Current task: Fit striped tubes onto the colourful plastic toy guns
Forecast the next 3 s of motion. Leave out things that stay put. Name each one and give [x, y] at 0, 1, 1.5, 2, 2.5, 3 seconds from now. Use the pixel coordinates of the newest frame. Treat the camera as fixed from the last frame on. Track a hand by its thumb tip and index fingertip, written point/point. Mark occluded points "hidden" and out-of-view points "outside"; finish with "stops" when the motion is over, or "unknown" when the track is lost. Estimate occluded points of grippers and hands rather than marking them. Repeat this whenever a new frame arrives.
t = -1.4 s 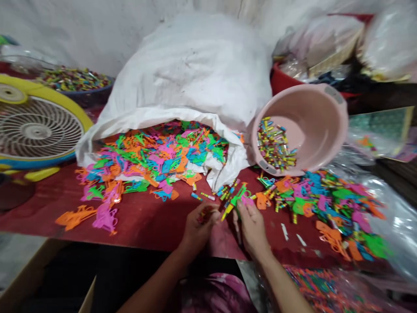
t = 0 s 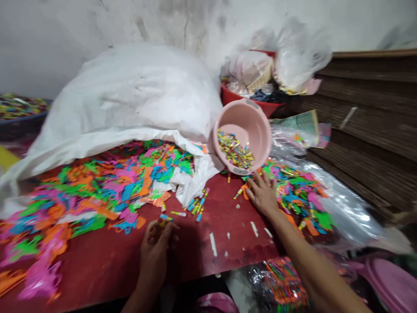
bunch of striped tubes: [160, 228] [132, 236] [165, 234] [184, 236] [186, 238] [174, 239]
orange and green toy guns: hidden [160, 200] [185, 217] [210, 220] [208, 220] [229, 209]
left hand: [175, 224]/[171, 224] [144, 225]/[145, 224] [175, 228]/[174, 223] [196, 233]/[194, 228] [195, 236]/[196, 230] [186, 230]/[186, 225]
right hand: [250, 188]/[250, 180] [164, 202]/[165, 199] [180, 233]/[183, 220] [204, 234]/[205, 234] [203, 233]/[205, 238] [223, 215]/[227, 221]

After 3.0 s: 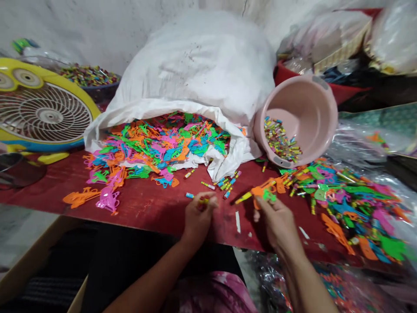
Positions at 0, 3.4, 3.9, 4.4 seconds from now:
bunch of striped tubes: [204, 203] hidden [196, 201] [205, 202]
orange and blue toy guns: hidden hidden [215, 200] [229, 192]

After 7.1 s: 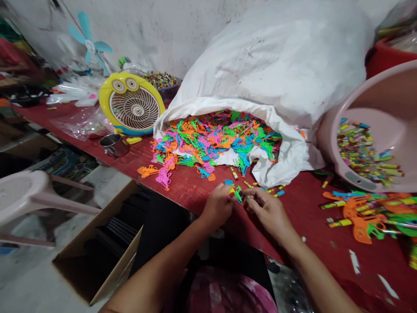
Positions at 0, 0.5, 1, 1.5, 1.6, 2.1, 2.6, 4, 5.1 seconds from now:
bunch of striped tubes: [229, 190] [216, 189] [216, 187] [224, 188] [227, 188] [246, 198] [246, 200] [235, 198] [227, 194]
blue and green toy guns: [237, 193] [230, 197] [236, 197] [247, 183] [250, 185] [273, 197] [271, 197] [385, 224] [385, 224]
pink and yellow striped tube: hidden hidden hidden [251, 208] [251, 208] hidden hidden [242, 205] [240, 192]
left hand: [236, 197]/[236, 201] [226, 189]/[225, 190] [224, 185]/[224, 185] [233, 186]/[234, 185] [237, 187]/[237, 187] [256, 199]/[258, 197] [257, 200]/[257, 208] [231, 208]/[242, 203] [227, 194]/[228, 192]
right hand: [249, 197]/[243, 197] [240, 198]/[226, 192] [243, 200]/[234, 192] [250, 185]/[246, 186] [253, 185]/[249, 188] [268, 201]/[269, 202] [267, 204]/[267, 205] [275, 204]/[263, 192] [248, 198]/[245, 198]

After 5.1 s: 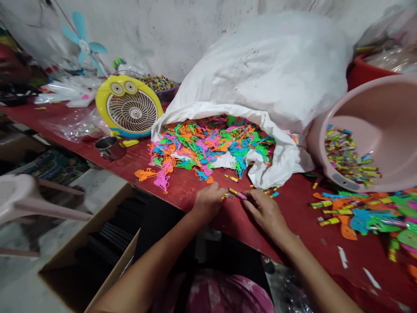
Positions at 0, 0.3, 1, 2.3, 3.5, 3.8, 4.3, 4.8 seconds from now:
bunch of striped tubes: [225, 196] [218, 191] [216, 186] [235, 184] [258, 165] [277, 176] [251, 187] [259, 188]
left hand: [226, 196]/[226, 194] [228, 188]/[231, 183] [225, 183]/[222, 192] [248, 188]/[244, 181] [261, 171]/[261, 168] [283, 181]/[280, 179] [267, 188]/[259, 185] [279, 190]/[266, 189]
right hand: [246, 200]/[243, 199] [248, 203]/[246, 205] [230, 195]/[230, 198] [271, 204]/[269, 202] [291, 193]/[284, 189] [290, 190]/[285, 188] [283, 189]/[277, 187] [273, 199]/[268, 198]

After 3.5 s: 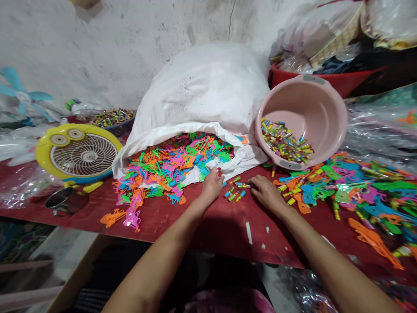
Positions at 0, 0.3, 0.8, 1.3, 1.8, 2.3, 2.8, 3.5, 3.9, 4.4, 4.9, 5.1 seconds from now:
bunch of striped tubes: [219, 173] [233, 179] [215, 197] [221, 196] [217, 198] [221, 197] [209, 199] [199, 205] [200, 209] [194, 215] [180, 202] [181, 202]
blue and yellow striped tube: [240, 196] [240, 196] [240, 196] [240, 196] [240, 196] [232, 197] [220, 193] hidden hidden hidden hidden hidden
left hand: [223, 178]/[222, 175] [239, 183]/[236, 182] [226, 194]/[222, 193] [234, 193]/[228, 194] [231, 199]/[225, 199] [230, 203]/[224, 196] [217, 192]/[215, 192] [210, 210]/[209, 203] [211, 217]/[207, 205] [207, 225]/[207, 213] [189, 200]/[188, 195] [190, 200]/[189, 195]
right hand: [254, 189]/[248, 187] [247, 188]/[243, 188] [247, 187]/[242, 187] [235, 202]/[232, 202] [246, 197]/[241, 199] [237, 198]/[229, 192] [223, 199]/[222, 198] [210, 217]/[203, 189] [206, 219]/[200, 194] [204, 222]/[185, 205] [206, 179]/[198, 169] [207, 177]/[197, 167]

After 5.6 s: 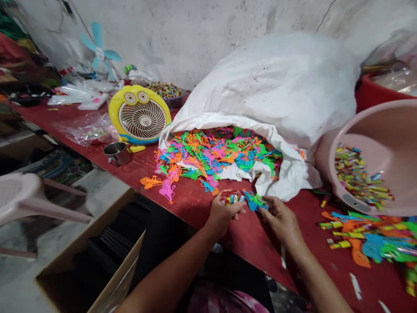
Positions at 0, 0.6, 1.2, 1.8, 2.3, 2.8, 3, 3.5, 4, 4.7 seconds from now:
bunch of striped tubes: [231, 198] [252, 207] [252, 208] [253, 208] [261, 220] [217, 202] [203, 201] [200, 198] [234, 203] [247, 214]
blue and green toy guns: [256, 202] [288, 209] [283, 213] [282, 214] [284, 217] [345, 238] [376, 249] stops
pink and green toy guns: hidden hidden hidden hidden hidden hidden hidden [217, 184] [253, 204] [278, 213]
left hand: [245, 201]/[238, 194] [266, 215]/[258, 205] [267, 215]/[259, 207] [266, 215]/[259, 208] [266, 224]/[268, 216] [234, 204]/[225, 201] [217, 202]/[211, 203] [210, 199]/[207, 199] [246, 208]/[240, 200] [260, 221]/[253, 213]
right hand: [259, 206]/[261, 200] [280, 216]/[280, 216] [275, 218]/[276, 219] [274, 219]/[274, 222] [275, 222]/[273, 224] unknown

